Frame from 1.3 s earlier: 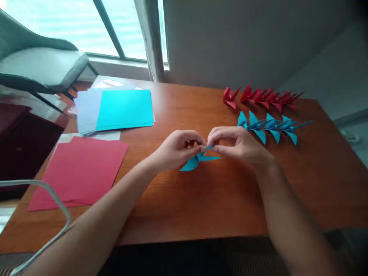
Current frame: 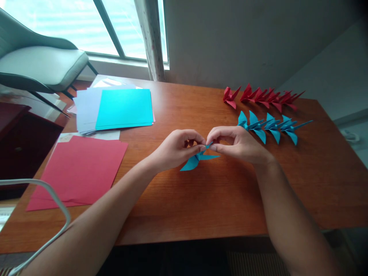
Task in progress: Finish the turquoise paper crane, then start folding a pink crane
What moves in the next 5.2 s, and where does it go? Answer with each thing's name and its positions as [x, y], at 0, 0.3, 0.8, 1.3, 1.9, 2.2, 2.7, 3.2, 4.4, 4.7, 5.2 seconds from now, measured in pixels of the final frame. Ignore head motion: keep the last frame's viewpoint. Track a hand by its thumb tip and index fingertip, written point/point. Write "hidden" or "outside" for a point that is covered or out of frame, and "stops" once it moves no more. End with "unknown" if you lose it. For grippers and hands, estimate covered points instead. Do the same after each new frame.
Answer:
turquoise paper crane: [198, 157] [198, 156] [198, 156] [198, 157] [199, 156] [199, 156] [198, 154] [199, 154] [198, 150] [198, 148] [199, 146]
left hand: [206, 149]/[204, 152] [207, 148]/[204, 151] [206, 148]/[204, 149] [205, 149]/[204, 152] [207, 147]/[205, 149] [212, 148]/[205, 149] [211, 145]/[205, 147] [210, 147]/[205, 148] [209, 136]/[204, 139] [205, 130]/[202, 133] [207, 132]/[202, 134]
right hand: [210, 148]/[208, 148] [209, 147]/[207, 146] [208, 147]/[206, 143] [207, 146]/[207, 143] [204, 141]/[206, 140] [205, 141]/[206, 141] [206, 141]/[205, 140] [206, 142]/[206, 140] [208, 135]/[207, 134] [200, 138]/[204, 136] [202, 134]/[205, 136]

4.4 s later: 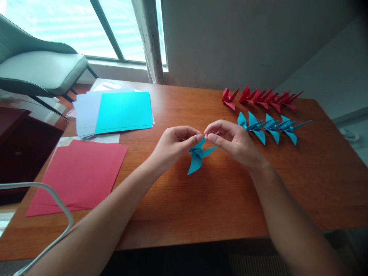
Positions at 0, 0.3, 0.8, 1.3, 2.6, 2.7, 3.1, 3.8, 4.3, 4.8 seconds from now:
turquoise paper crane: [198, 153] [198, 150] [199, 149] [202, 149] [206, 153] [206, 152] [207, 153] [205, 155] [207, 153] [207, 151]
left hand: [208, 138]/[204, 141] [204, 133]/[201, 135] [207, 134]/[201, 136] [206, 135]/[202, 137] [201, 140]/[201, 142] [201, 140]/[200, 141] [204, 141]/[201, 144] [203, 141]/[201, 144] [201, 134]/[198, 138] [204, 137]/[199, 141]
right hand: [207, 138]/[206, 136] [199, 140]/[204, 138] [202, 136]/[204, 138] [203, 136]/[205, 139] [205, 140]/[206, 142] [204, 140]/[206, 142] [204, 140]/[206, 144] [204, 140]/[207, 144] [206, 136]/[209, 141] [206, 136]/[209, 141]

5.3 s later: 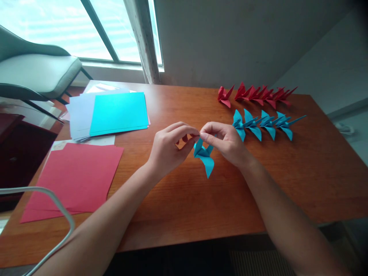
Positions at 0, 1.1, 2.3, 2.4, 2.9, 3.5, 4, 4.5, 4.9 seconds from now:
turquoise paper crane: [204, 153] [200, 145] [198, 125] [199, 125] [199, 125] [198, 130] [197, 130] [197, 128] [197, 127]
left hand: [196, 138]/[200, 138] [192, 137]/[195, 138] [200, 134]/[195, 137] [200, 135]/[195, 137] [202, 134]/[196, 135] [202, 134]/[196, 135] [202, 136]/[195, 136] [198, 136]/[194, 138] [195, 137]/[192, 140]
right hand: [199, 136]/[202, 141] [200, 133]/[202, 135] [202, 136]/[197, 136] [202, 136]/[197, 136] [202, 137]/[195, 136] [201, 137]/[198, 137] [201, 135]/[198, 136] [200, 137]/[195, 138] [198, 141]/[192, 140]

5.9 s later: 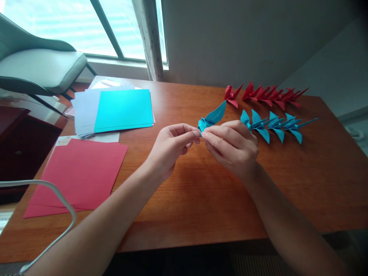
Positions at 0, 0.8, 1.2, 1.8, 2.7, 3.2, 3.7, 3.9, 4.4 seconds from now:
turquoise paper crane: [205, 124] [205, 127] [206, 128] [203, 126] [203, 125] [205, 128] [204, 130] [203, 132] [204, 134]

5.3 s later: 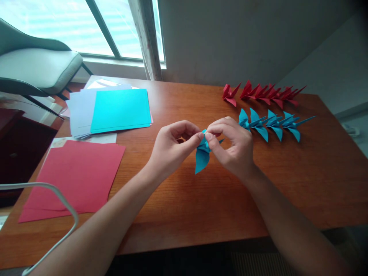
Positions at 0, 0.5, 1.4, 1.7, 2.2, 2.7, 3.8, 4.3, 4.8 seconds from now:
turquoise paper crane: [204, 149] [204, 152] [208, 150] [213, 146] [205, 148] [208, 146] [201, 137] [240, 108] [337, 119]
left hand: [210, 139]/[202, 141] [206, 136]/[201, 141] [202, 138]/[201, 141] [201, 131]/[197, 135] [203, 137]/[200, 140] [201, 134]/[197, 137] [200, 126]/[194, 129] [198, 134]/[196, 133] [199, 137]/[200, 130]
right hand: [210, 135]/[208, 141] [207, 135]/[208, 142] [208, 134]/[209, 141] [213, 128]/[213, 135] [208, 131]/[208, 137] [210, 132]/[212, 137] [208, 125]/[208, 124] [263, 93]/[254, 96] [366, 111]/[364, 115]

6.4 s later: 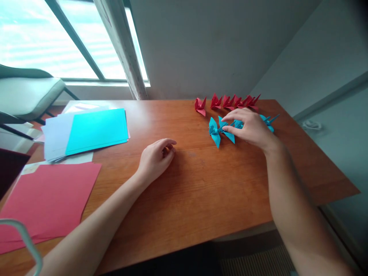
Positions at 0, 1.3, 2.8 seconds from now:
left hand: [173, 150]/[176, 147] [173, 152]/[177, 148] [154, 135]/[155, 153]
right hand: [225, 126]/[222, 125] [214, 127]/[211, 127] [160, 136]/[171, 150]

